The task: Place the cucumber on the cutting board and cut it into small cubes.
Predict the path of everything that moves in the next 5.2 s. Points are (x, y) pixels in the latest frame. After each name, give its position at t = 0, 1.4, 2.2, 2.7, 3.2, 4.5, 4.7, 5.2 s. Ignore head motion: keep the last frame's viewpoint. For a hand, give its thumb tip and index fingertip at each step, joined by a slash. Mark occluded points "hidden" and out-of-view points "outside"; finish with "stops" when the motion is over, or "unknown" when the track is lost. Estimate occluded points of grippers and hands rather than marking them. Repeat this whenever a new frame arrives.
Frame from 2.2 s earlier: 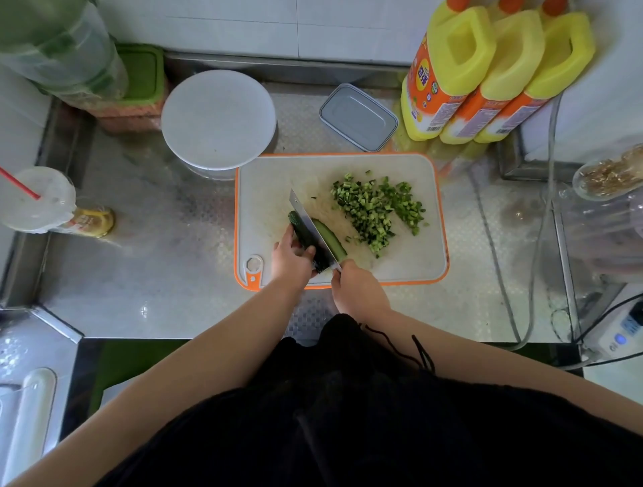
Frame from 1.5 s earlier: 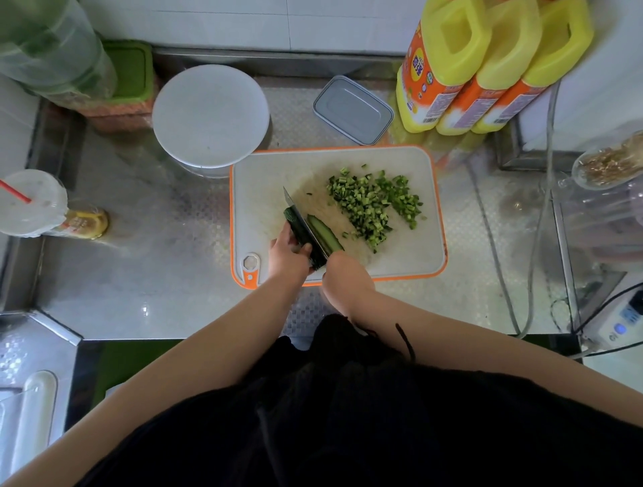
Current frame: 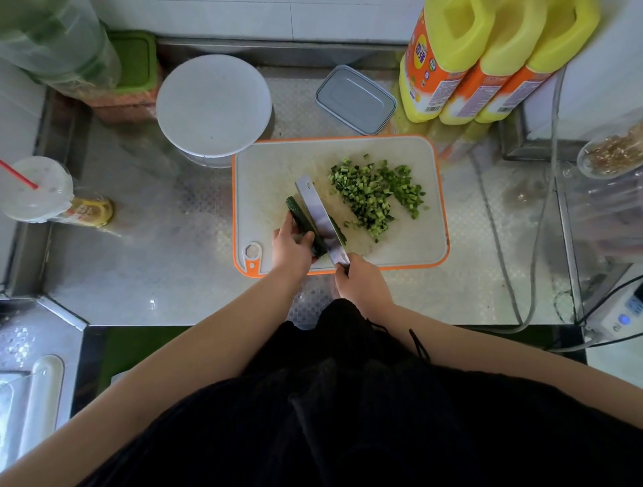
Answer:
steel kitchen knife with black handle: (323, 223) (309, 220) (306, 223) (315, 221) (326, 211) (321, 221) (320, 220) (317, 217)
left hand: (306, 234)/(288, 212) (305, 236)/(295, 215) (306, 237)/(303, 212) (306, 235)/(301, 219) (305, 234)/(299, 221) (308, 231)/(291, 216) (310, 231)/(296, 213) (310, 231)/(297, 212)
right hand: (339, 263)/(345, 269) (335, 266)/(334, 263) (332, 271)/(327, 248) (333, 255)/(333, 245) (343, 247)/(347, 250) (341, 257)/(352, 269) (339, 256)/(350, 268) (337, 253)/(344, 261)

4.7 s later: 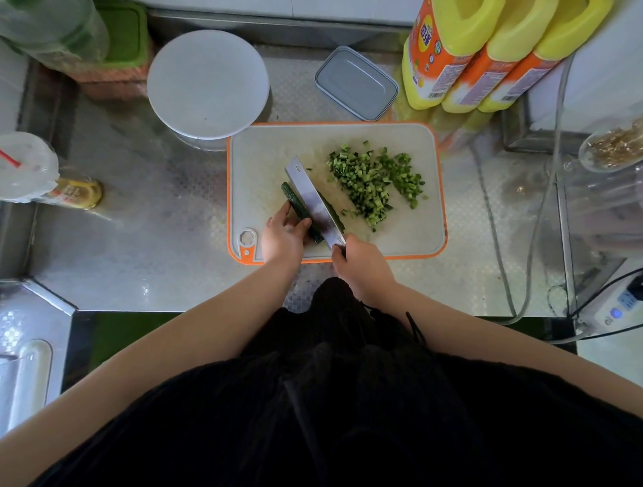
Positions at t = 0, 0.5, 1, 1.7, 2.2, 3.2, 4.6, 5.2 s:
left hand: (307, 218)/(293, 200) (307, 219)/(294, 199) (306, 218)/(291, 199) (306, 218)/(287, 200) (305, 220)/(296, 200) (300, 227)/(307, 214) (306, 221)/(283, 195) (301, 223)/(283, 196)
right hand: (336, 245)/(347, 257) (334, 241)/(341, 250) (329, 236)/(334, 242) (329, 242)/(333, 251) (336, 253)/(334, 250) (331, 240)/(334, 235) (341, 247)/(350, 257) (336, 247)/(346, 256)

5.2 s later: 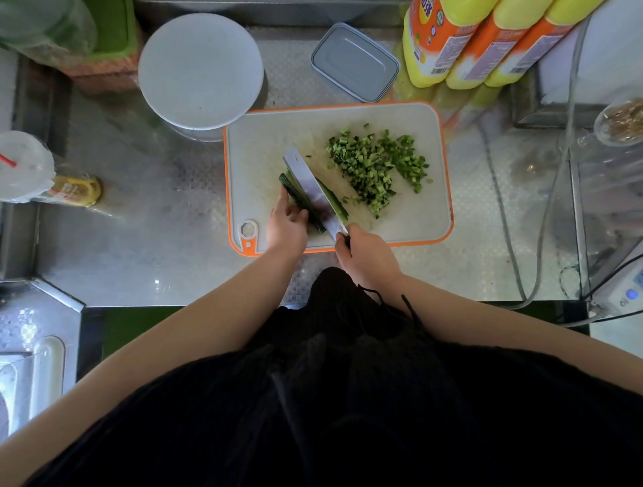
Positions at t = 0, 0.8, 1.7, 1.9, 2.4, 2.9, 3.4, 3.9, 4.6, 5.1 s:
steel kitchen knife with black handle: (318, 200) (312, 192) (306, 187) (304, 186) (303, 185) (309, 198) (309, 198) (301, 202) (313, 196) (322, 185)
left hand: (301, 212)/(282, 186) (303, 214)/(285, 185) (302, 214)/(284, 185) (301, 216)/(285, 186) (303, 214)/(284, 186) (303, 216)/(285, 186) (304, 208)/(287, 184) (302, 210)/(296, 182) (304, 206)/(298, 194) (312, 212)/(293, 194)
right hand: (338, 235)/(348, 245) (334, 233)/(343, 242) (328, 224)/(336, 236) (324, 222)/(332, 234) (327, 224)/(334, 234) (339, 239)/(344, 244) (341, 241)/(344, 235) (324, 239)/(319, 216) (334, 226)/(342, 235) (341, 225)/(353, 244)

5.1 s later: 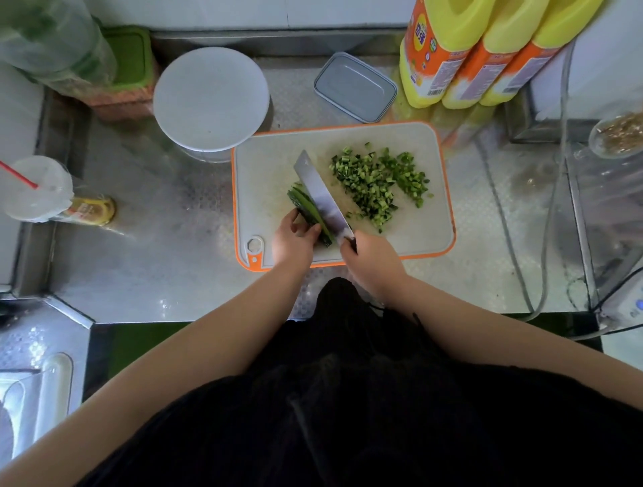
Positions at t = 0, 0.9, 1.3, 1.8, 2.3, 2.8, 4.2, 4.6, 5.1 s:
steel kitchen knife with black handle: (325, 201) (340, 214) (341, 217) (341, 217) (341, 214) (332, 212) (314, 207) stops
left hand: (316, 227)/(298, 210) (313, 228)/(304, 207) (312, 228)/(305, 207) (308, 227)/(305, 207) (311, 227)/(306, 208) (310, 227)/(308, 211) (307, 241)/(292, 208) stops
right hand: (344, 239)/(357, 257) (356, 252)/(369, 268) (358, 254)/(370, 270) (356, 254)/(367, 270) (354, 251)/(362, 268) (349, 249)/(357, 265) (335, 243)/(342, 254) (328, 236)/(335, 246) (340, 247)/(339, 244)

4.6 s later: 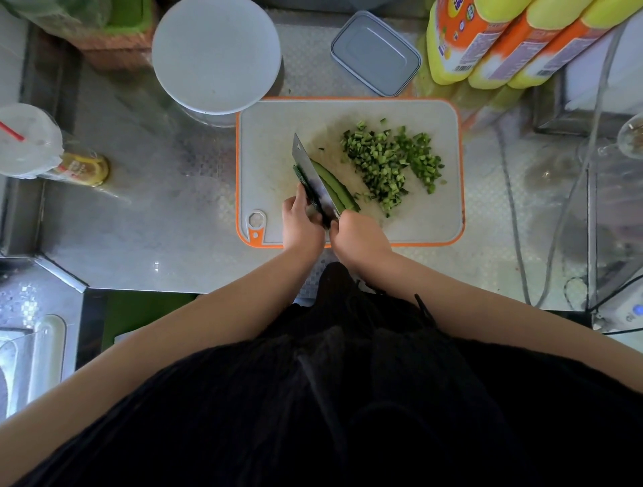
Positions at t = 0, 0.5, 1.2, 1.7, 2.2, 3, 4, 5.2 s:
steel kitchen knife with black handle: (318, 183) (318, 187) (316, 187) (318, 190) (312, 197) (317, 208) (395, 169) (399, 167)
dark green cucumber piece: (323, 192) (326, 191) (326, 191) (328, 192) (327, 191) (331, 194) (340, 199) (308, 211)
left hand: (312, 220)/(297, 186) (312, 220)/(301, 186) (315, 214)/(304, 185) (314, 210)/(310, 196) (316, 215)/(325, 197) (302, 211)/(314, 192) (324, 209)/(332, 184) (336, 204)/(347, 177)
right hand: (335, 217)/(341, 228) (346, 230)/(345, 226) (343, 232)/(343, 225) (349, 232)/(348, 227) (338, 242)/(336, 216) (339, 249)/(336, 226) (397, 221)/(395, 203) (403, 223)/(403, 208)

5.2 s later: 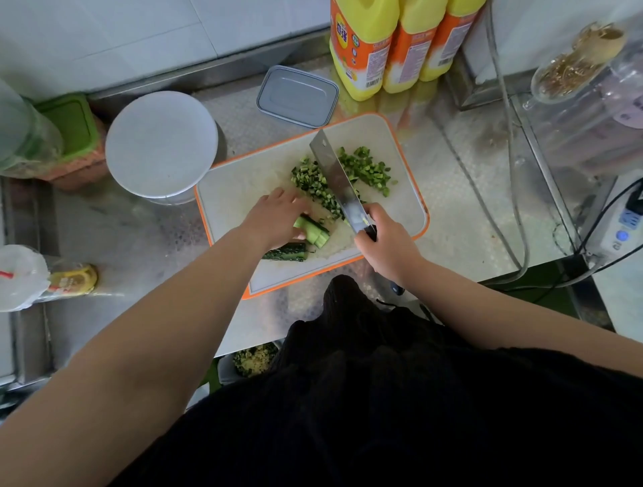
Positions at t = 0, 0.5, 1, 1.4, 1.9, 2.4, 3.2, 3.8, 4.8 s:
steel kitchen knife with black handle: (342, 186) (332, 191) (316, 205) (303, 218) (299, 232) (299, 233) (300, 229) (299, 231) (302, 235)
bunch of long cucumber slices: (304, 227) (252, 190) (240, 205) stops
left hand: (304, 234)/(306, 208) (257, 194)/(249, 183) (291, 267)/(287, 232) (290, 264)/(293, 245) (284, 258)/(273, 244) (283, 256)/(269, 248) (279, 249)/(266, 234) (282, 257)/(269, 242) (305, 261)/(299, 256)
right hand: (364, 232)/(359, 219) (356, 235)/(349, 217) (335, 236)/(340, 224) (335, 235)/(346, 237) (334, 235)/(353, 239) (333, 239)/(350, 245) (336, 243)/(353, 251) (335, 240)/(351, 247) (332, 245)/(346, 248)

